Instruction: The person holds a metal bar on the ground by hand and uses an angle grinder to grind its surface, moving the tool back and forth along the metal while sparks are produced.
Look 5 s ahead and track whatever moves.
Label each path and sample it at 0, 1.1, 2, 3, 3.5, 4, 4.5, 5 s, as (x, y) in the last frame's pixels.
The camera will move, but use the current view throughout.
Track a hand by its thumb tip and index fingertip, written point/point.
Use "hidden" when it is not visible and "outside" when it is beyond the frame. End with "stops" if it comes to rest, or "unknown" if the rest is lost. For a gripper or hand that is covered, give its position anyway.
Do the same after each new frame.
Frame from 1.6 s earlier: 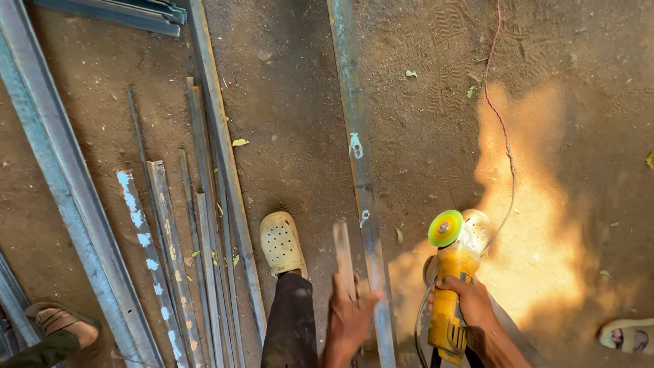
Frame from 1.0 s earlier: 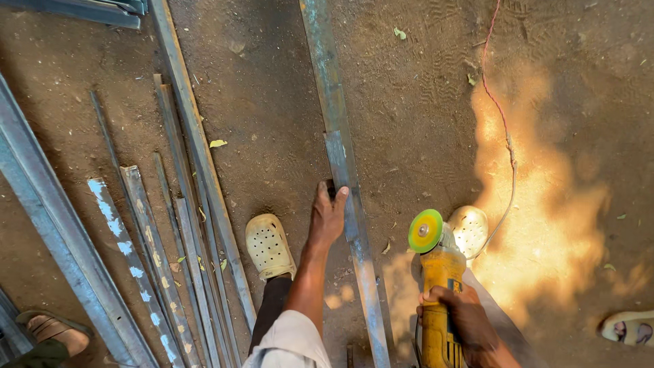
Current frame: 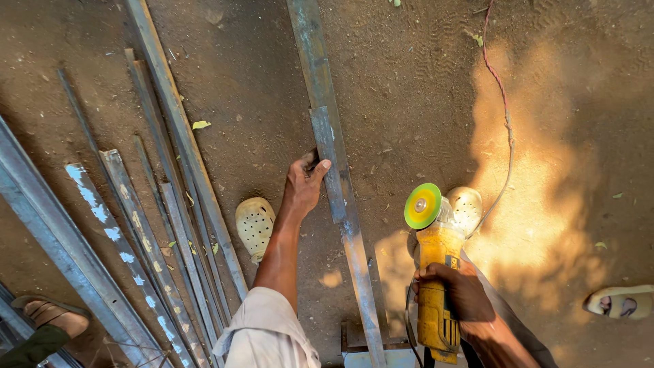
yellow angle grinder: (437, 262) (438, 261) (442, 261) (439, 260) (437, 260) (427, 267) (400, 250) (397, 249)
right hand: (425, 272)/(419, 273) (428, 270)/(423, 265) (431, 270)/(427, 264) (428, 270)/(426, 265) (427, 269)/(425, 263) (416, 278)/(416, 275) (390, 263)/(397, 249) (383, 260)/(397, 244)

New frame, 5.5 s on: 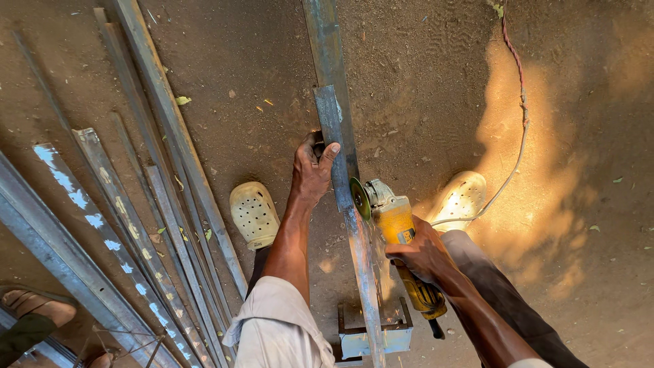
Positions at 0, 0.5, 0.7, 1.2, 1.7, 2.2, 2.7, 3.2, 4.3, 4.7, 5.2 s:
yellow angle grinder: (401, 235) (398, 213) (398, 198) (395, 168) (398, 197) (400, 241) (465, 272) (441, 261) (441, 252) stops
short steel angle piece: (334, 148) (334, 146) (335, 146) (333, 151) (333, 146) (333, 147) (307, 162) (319, 156) (322, 149) stops
left hand: (349, 128)/(341, 123) (349, 125)/(343, 121) (350, 125)/(341, 120) (348, 130)/(341, 123) (347, 126)/(338, 119) (347, 128)/(338, 122) (316, 146)/(312, 141) (331, 140)/(326, 136) (334, 134)/(332, 129) (332, 131)/(332, 127) (332, 130)/(331, 123)
right hand: (379, 248)/(394, 228) (387, 228)/(391, 213) (385, 213)/(391, 203) (382, 190)/(391, 189) (383, 213)/(389, 201) (386, 253)/(395, 241) (453, 290)/(453, 282) (424, 272)/(430, 262) (421, 265)/(427, 254) stops

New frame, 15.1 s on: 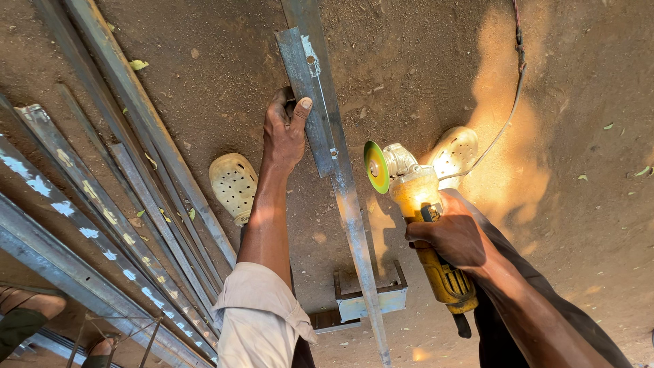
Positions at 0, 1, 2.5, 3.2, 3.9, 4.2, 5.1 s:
yellow angle grinder: (422, 208) (392, 202) (394, 199) (393, 200) (387, 200) (388, 200) (380, 159)
right hand: (408, 232)/(414, 224) (380, 221)/(390, 207) (382, 218)/(391, 204) (379, 219)/(390, 216) (378, 220)/(388, 201) (377, 221)/(389, 221) (365, 178)/(372, 164)

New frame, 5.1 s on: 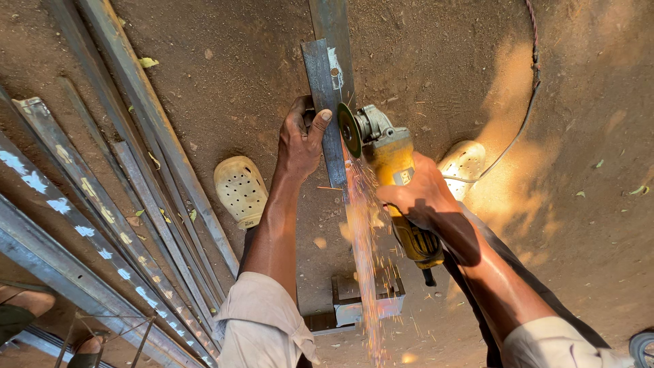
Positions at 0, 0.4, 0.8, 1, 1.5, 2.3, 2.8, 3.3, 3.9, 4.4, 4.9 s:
yellow angle grinder: (395, 173) (395, 143) (409, 158) (427, 223) (402, 214) (399, 211) (396, 209) (396, 206) (394, 200) (393, 194) (396, 187)
short steel angle piece: (325, 112) (326, 113) (301, 116) (258, 102) (247, 93) stops
left hand: (337, 94)/(333, 88) (339, 88)/(334, 87) (303, 102)/(296, 95) (314, 182)/(269, 154) (412, 311)/(403, 282) (413, 304)/(403, 289) (416, 301)/(393, 268) (417, 303)/(386, 261) (413, 294)/(408, 276) (414, 293)/(391, 248) (405, 287)/(387, 243)
right hand: (380, 191)/(387, 176) (380, 164)/(392, 158) (391, 177)/(397, 169) (406, 241)/(411, 221) (388, 233)/(399, 218) (382, 230)/(398, 216) (381, 226)/(396, 213) (380, 223)/(391, 213) (379, 213)/(388, 207) (378, 208)/(385, 202) (378, 203)/(386, 198)

